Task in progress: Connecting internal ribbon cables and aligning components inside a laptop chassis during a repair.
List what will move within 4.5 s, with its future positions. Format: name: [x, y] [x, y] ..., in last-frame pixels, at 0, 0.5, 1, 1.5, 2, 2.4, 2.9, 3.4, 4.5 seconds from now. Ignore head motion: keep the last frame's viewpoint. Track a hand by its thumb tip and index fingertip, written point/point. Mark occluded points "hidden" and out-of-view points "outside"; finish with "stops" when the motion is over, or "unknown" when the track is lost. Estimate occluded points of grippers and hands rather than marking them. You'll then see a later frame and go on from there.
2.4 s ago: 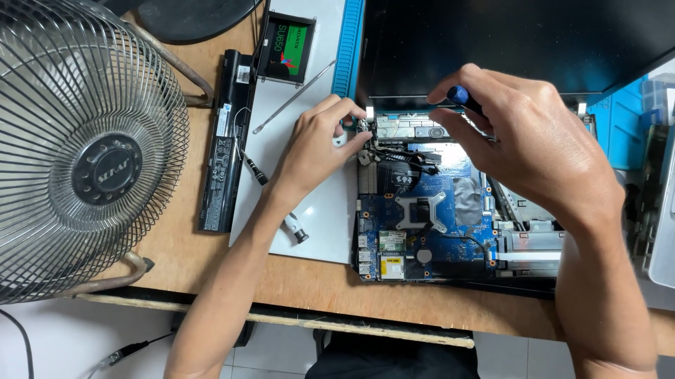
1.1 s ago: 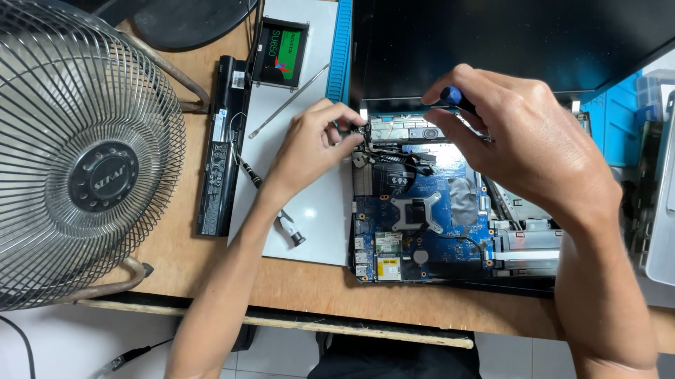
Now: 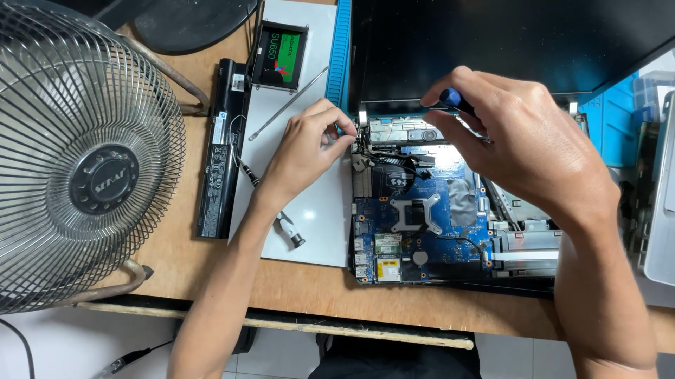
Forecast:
black screwdriver with blue cap: [461, 104] [458, 103] [459, 104] [465, 99] [471, 85] [454, 111] [389, 129] [399, 112] [438, 82]
left hand: [352, 137]/[353, 139] [354, 142]/[353, 122] [353, 138]/[354, 131] [328, 122]/[348, 113] [316, 119]/[333, 124] [303, 110]/[315, 109] [308, 117]/[318, 113] [337, 121]/[330, 122] [340, 109]/[353, 104]
right hand: [427, 122]/[432, 104] [428, 124]/[429, 105] [426, 125]/[429, 105] [434, 110]/[434, 103] [466, 93]/[438, 59] [418, 127]/[449, 99] [376, 136]/[370, 127] [383, 122]/[395, 104] [440, 73]/[461, 63]

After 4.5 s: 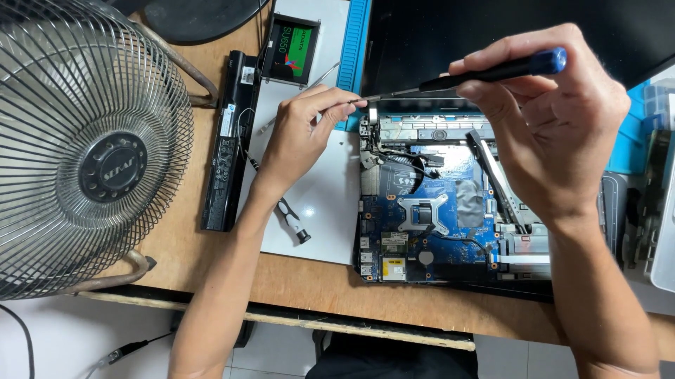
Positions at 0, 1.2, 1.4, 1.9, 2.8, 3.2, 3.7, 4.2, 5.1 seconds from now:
black screwdriver with blue cap: [459, 80] [321, 218] [329, 219] stops
silver and black precision screwdriver: [283, 207] [283, 207] [283, 207] [285, 203] [435, 87] [433, 82] [432, 84] [404, 81] [382, 89]
left hand: [351, 105]/[364, 101] [308, 79]/[320, 78] [310, 81]/[323, 80] [312, 82]/[323, 84] [359, 116]/[381, 118] [358, 118]/[377, 127] [358, 117]/[378, 131] [346, 118]/[356, 105] [354, 123]/[360, 121]
right hand: [459, 71]/[480, 62] [345, 263]/[325, 256] [336, 240]/[310, 237] [310, 224]/[310, 220] [451, 91]/[458, 61] [447, 85]/[455, 56] [429, 84]/[466, 73] [407, 91]/[445, 64] [388, 97]/[409, 72]

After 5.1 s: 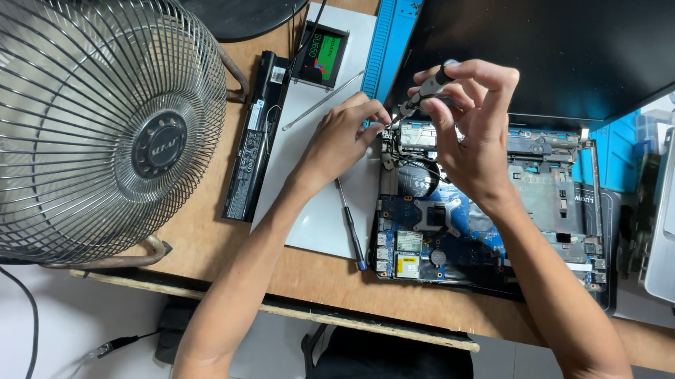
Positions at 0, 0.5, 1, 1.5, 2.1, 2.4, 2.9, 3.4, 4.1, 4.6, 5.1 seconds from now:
silver and black precision screwdriver: [425, 89] [422, 88] [412, 88] [413, 81] [415, 85] [418, 88] [445, 86] [462, 87] [434, 100] [438, 93] [429, 98]
left hand: [379, 126]/[385, 124] [380, 123]/[381, 124] [389, 118]/[391, 101] [382, 126]/[388, 100] [389, 121]/[392, 101] [392, 126]/[391, 101] [391, 121]/[395, 93] [385, 122]/[396, 95] [394, 119]/[393, 93] [388, 127]/[395, 93] [396, 111]/[397, 94]
right hand: [429, 98]/[455, 75] [401, 100]/[446, 70] [407, 95]/[433, 70] [409, 88]/[435, 63] [406, 93]/[443, 66] [413, 93]/[446, 71] [439, 96]/[485, 66] [457, 110]/[513, 67] [429, 125]/[470, 88] [431, 116]/[472, 84] [427, 117]/[454, 90]

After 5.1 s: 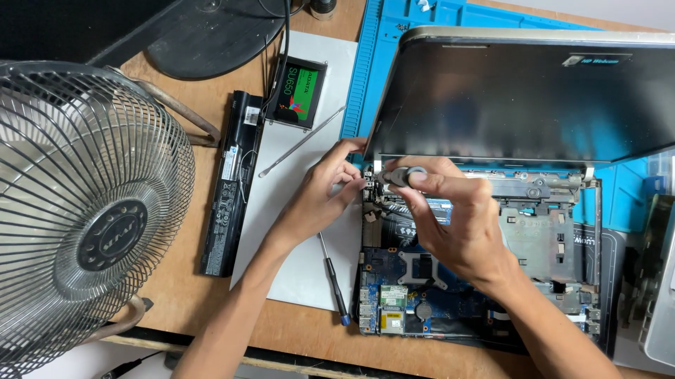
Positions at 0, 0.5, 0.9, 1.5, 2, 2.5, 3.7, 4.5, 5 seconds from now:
black screwdriver with blue cap: [329, 266] [329, 266] [329, 266] [329, 266] [318, 249] [315, 239] [381, 203] [460, 191] [528, 181]
silver and black precision screwdriver: [401, 177] [402, 172] [389, 182] [326, 273] [303, 254] [303, 254] [309, 209] hidden hidden
left hand: [368, 181]/[375, 146] [372, 179]/[374, 145] [368, 182]/[374, 145] [312, 145]/[320, 146] [326, 164]/[326, 166] [315, 151]/[316, 154] [308, 144]/[316, 148] [272, 158]/[277, 120] [346, 168]/[353, 168]
right hand: [401, 194]/[425, 179] [402, 193]/[429, 176] [404, 195]/[410, 189] [335, 298]/[316, 299] [320, 299]/[300, 297] [328, 270]/[319, 253] [384, 241]/[383, 227] [469, 223]/[474, 193] [552, 186]/outside

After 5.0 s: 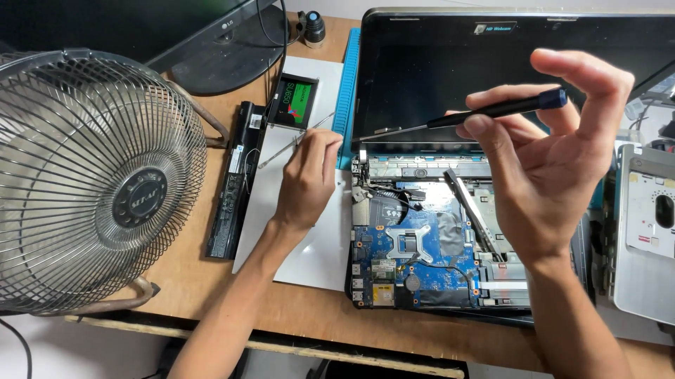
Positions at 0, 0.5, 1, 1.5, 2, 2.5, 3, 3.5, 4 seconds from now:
black screwdriver with blue cap: [464, 118] [467, 117] [466, 122] [466, 125] [539, 103] [527, 107] [525, 110] [434, 131] [407, 134]
black laptop cable with connector: [389, 192] [389, 192] [389, 192] [389, 192] [390, 189] [369, 184] [359, 156] [374, 175] [381, 174]
left hand: [334, 144]/[340, 144] [351, 161]/[356, 147] [350, 161]/[356, 147] [359, 169]/[365, 157] [351, 180]/[365, 183] [357, 172]/[366, 168] [350, 162]/[351, 165] [346, 172]/[350, 177] [349, 175]/[354, 176]
right hand: [472, 107]/[542, 69] [484, 102]/[579, 87] [485, 109]/[577, 98] [481, 107]/[564, 98] [588, 95]/[587, 77] [572, 96]/[576, 83] [564, 96]/[570, 89] [432, 132]/[483, 110] [406, 137]/[443, 114]

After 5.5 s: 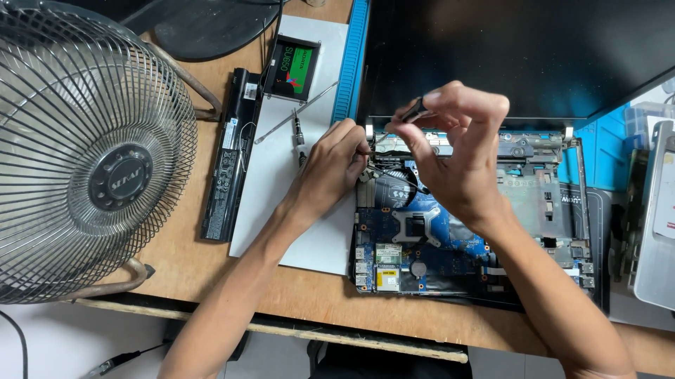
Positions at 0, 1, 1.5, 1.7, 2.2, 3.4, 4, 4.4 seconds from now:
black screwdriver with blue cap: [407, 116] [408, 111] [400, 119] [386, 133] [400, 117] [412, 109] stops
right hand: [394, 127]/[440, 104] [412, 110]/[442, 90] [402, 126]/[428, 108] [393, 141]/[411, 126] [406, 118]/[428, 106] [419, 106]/[456, 85] [416, 108]/[450, 87] [413, 109]/[444, 87]

